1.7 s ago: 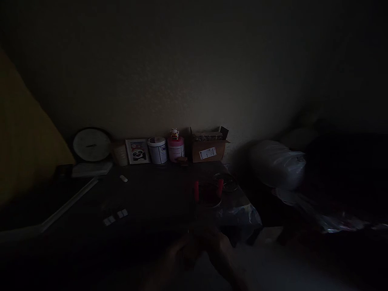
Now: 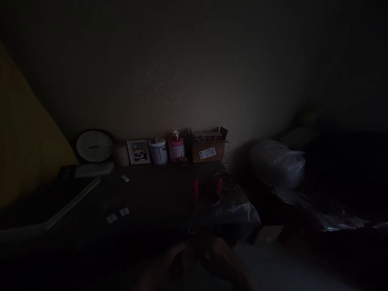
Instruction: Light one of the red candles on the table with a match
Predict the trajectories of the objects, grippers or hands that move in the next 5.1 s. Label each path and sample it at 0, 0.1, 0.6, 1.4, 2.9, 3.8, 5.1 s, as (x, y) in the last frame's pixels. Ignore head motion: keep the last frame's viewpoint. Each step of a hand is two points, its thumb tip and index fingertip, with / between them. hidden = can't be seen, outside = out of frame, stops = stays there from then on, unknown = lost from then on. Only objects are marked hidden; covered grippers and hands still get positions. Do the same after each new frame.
small matchbox: (189, 257) (189, 256) (190, 259) (191, 244) (191, 238) (189, 236) (185, 232)
left hand: (180, 246)/(187, 261) (188, 252)/(186, 264) (192, 239)/(198, 246) (191, 234)/(196, 229) (185, 233)/(188, 221) (182, 230)/(187, 223) (173, 235)/(177, 225)
right hand: (204, 252)/(197, 250) (204, 253)/(197, 249) (208, 255)/(201, 252) (201, 239)/(196, 247) (206, 223)/(206, 220) (200, 230)/(194, 225) (216, 215)/(212, 210)

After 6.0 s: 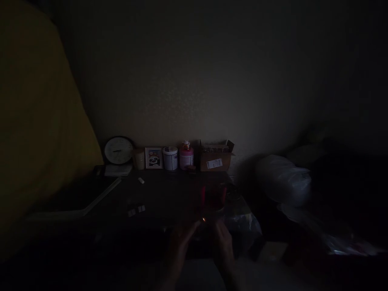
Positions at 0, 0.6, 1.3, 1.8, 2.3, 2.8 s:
small matchbox: (198, 228) (177, 237) (174, 239) (173, 241) stops
wooden matchstick: (206, 221) (220, 212) (217, 208) (214, 202) (211, 195) (209, 189)
left hand: (195, 223)/(195, 220) (179, 234)/(178, 233) (165, 238)/(171, 235) (165, 237)/(171, 235) (169, 233)/(173, 230) (169, 232)/(173, 229)
right hand: (214, 230)/(206, 228) (227, 214)/(223, 215) (221, 212)/(220, 211) (217, 204)/(216, 205) (213, 198)/(212, 199) (213, 193)/(212, 193)

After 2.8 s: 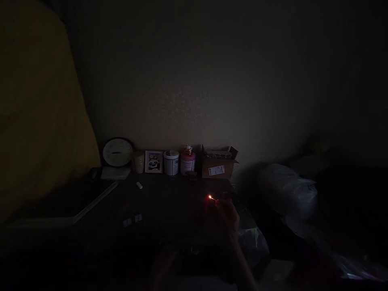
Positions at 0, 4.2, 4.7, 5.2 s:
small matchbox: (173, 259) hidden hidden (191, 260)
right hand: (218, 204)/(217, 203) (205, 260)/(203, 252) (195, 270)/(195, 260) (196, 267)/(196, 259)

